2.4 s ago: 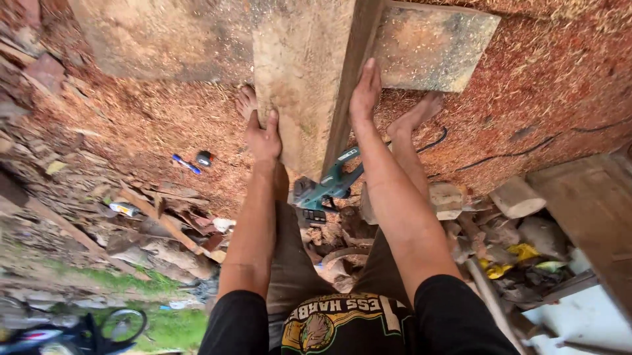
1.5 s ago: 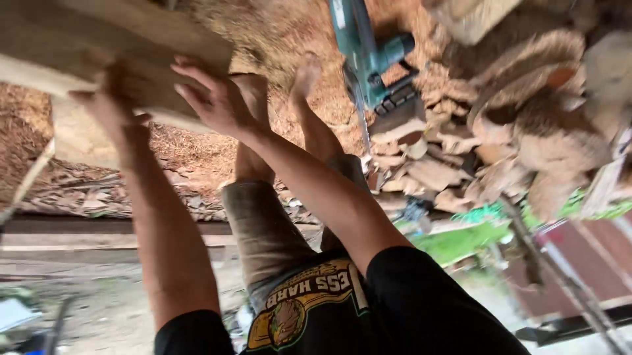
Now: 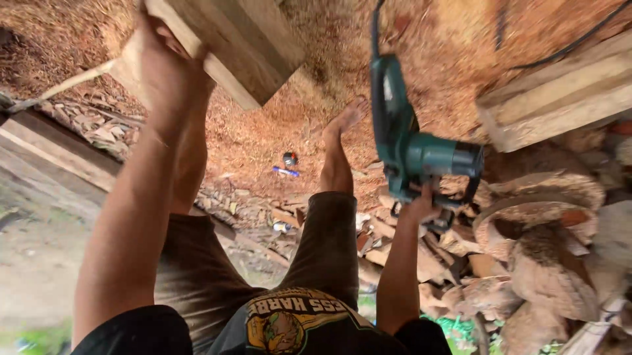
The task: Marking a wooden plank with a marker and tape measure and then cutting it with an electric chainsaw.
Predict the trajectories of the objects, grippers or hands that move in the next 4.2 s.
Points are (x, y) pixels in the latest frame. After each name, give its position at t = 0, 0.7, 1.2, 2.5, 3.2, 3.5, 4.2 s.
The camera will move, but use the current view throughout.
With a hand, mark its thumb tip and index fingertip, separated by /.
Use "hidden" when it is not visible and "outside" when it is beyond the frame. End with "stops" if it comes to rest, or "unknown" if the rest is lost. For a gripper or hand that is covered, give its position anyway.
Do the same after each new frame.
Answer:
thick squared wooden beam: (225, 41) (240, 77) stops
teal corded electric chainsaw: (420, 153) (474, 174) (299, 126) (311, 136) (313, 133) (319, 132) (319, 130)
left hand: (208, 46)/(147, 1) (363, 292)/(348, 266) (277, 192)/(266, 160) (287, 170)/(273, 161) (306, 158)/(285, 150) (316, 155)/(291, 164) (320, 153)/(294, 164)
right hand: (428, 184)/(434, 180) (425, 217)/(430, 191) (286, 175)/(286, 164) (338, 200)/(345, 181) (345, 194)/(352, 178) (346, 190)/(354, 176) (344, 189)/(354, 175)

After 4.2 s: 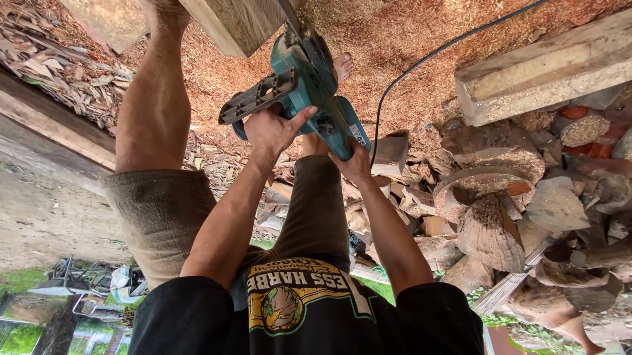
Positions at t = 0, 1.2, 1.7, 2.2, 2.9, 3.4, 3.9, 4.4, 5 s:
left hand: (316, 113)/(284, 122) (315, 107)/(286, 117) (312, 116)/(285, 118) (314, 114)/(285, 121) (314, 113)/(286, 121) (313, 112)/(285, 119) (312, 110)/(285, 119) (313, 106)/(285, 101) (311, 107)/(284, 105)

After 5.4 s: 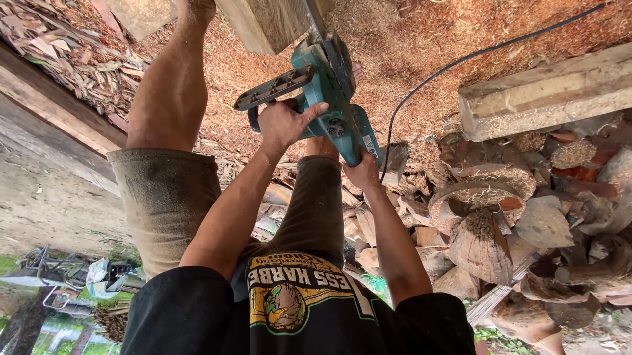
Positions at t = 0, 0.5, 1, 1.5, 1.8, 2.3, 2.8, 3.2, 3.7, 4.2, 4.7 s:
left hand: (326, 110)/(299, 118) (326, 106)/(297, 120) (325, 104)/(295, 119) (325, 101)/(295, 119) (324, 99)/(296, 116) (340, 95)/(309, 102) (339, 93)/(308, 96) (339, 93)/(308, 89) (338, 94)/(308, 94) (338, 95)/(309, 98) (338, 95)/(313, 101)

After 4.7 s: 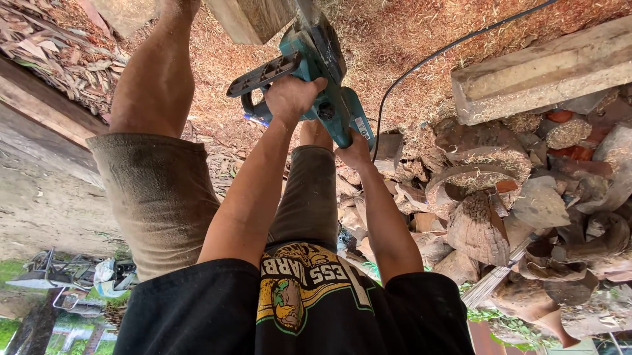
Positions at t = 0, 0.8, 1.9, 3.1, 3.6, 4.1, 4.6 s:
left hand: (325, 84)/(301, 92) (326, 80)/(293, 80) (326, 79)/(295, 79) (318, 82)/(300, 83) (316, 78)/(299, 77) stops
right hand: (338, 149)/(342, 132) (336, 150)/(343, 135) (335, 153)/(343, 139) (335, 140)/(344, 127) (337, 134)/(343, 123) (338, 128)/(345, 119) (334, 121)/(343, 110)

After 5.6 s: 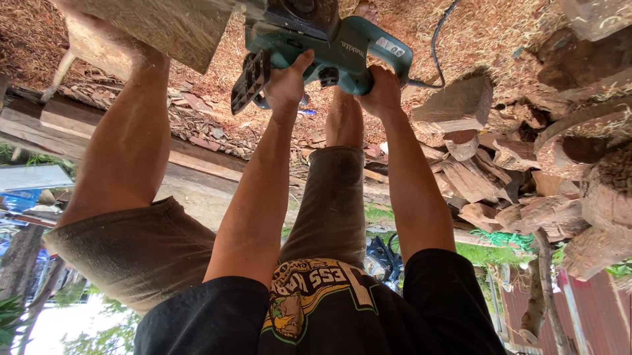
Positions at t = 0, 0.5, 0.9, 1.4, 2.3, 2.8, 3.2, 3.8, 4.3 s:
teal corded electric chainsaw: (306, 41) (313, 43) (322, 64) (301, 98) (242, 41) (238, 39) (240, 34) (246, 37) (263, 60)
left hand: (310, 51)/(308, 62) (309, 55)/(299, 60) (330, 83)/(319, 84) (291, 101)/(276, 119) (212, 35)/(208, 56) (207, 29)/(211, 54) (208, 26)/(207, 47) (214, 19)/(211, 41) (239, 49)/(233, 66)
right hand: (355, 93)/(365, 78) (354, 108)/(367, 93) (361, 128)/(376, 115) (346, 184)/(367, 163) (302, 147)/(329, 126) (302, 144)/(329, 122) (303, 144)/(326, 123) (305, 144)/(330, 123) (319, 161)/(344, 141)

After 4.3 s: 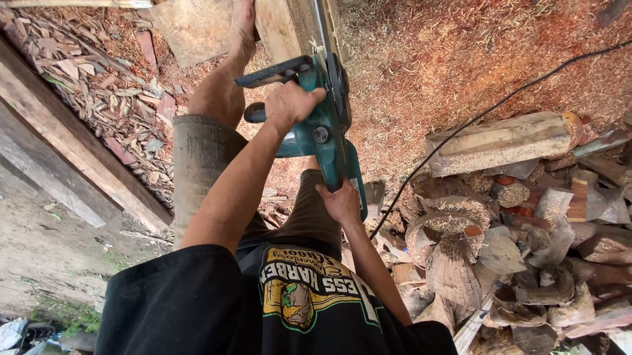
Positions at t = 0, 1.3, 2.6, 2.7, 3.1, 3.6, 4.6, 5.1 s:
teal corded electric chainsaw: (320, 106) (336, 122) (329, 99) (330, 98) (333, 100) (331, 116) (336, 108) (335, 108)
left hand: (323, 93)/(298, 99) (341, 106)/(314, 107) (334, 75)/(309, 76) (334, 72)/(312, 75) (339, 77)/(314, 77) (337, 96)/(314, 104) (344, 108)/(320, 110) (343, 104)/(321, 105)
right hand: (318, 187)/(336, 182) (330, 203)/(348, 193) (320, 187)/(340, 181) (320, 182)/(340, 177) (324, 184)/(342, 177) (323, 200)/(339, 196) (336, 174)/(346, 168) (335, 173)/(348, 164)

